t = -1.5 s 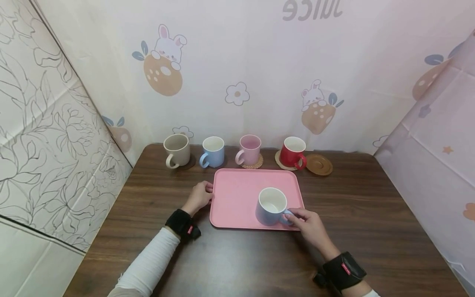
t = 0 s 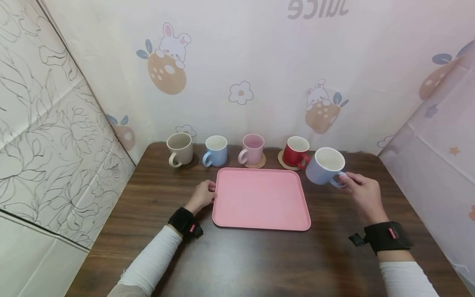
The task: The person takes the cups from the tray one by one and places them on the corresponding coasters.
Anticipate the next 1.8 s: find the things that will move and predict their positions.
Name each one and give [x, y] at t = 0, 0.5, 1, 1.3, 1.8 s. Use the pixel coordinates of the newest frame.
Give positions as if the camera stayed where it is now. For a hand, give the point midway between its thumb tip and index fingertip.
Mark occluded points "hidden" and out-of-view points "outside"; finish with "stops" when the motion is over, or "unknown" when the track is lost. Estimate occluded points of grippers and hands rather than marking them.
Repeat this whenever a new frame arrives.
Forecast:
periwinkle blue mug: [325, 166] [332, 154] [328, 152] stops
right hand: [350, 176] [354, 162] [348, 158] [344, 159] [343, 161]

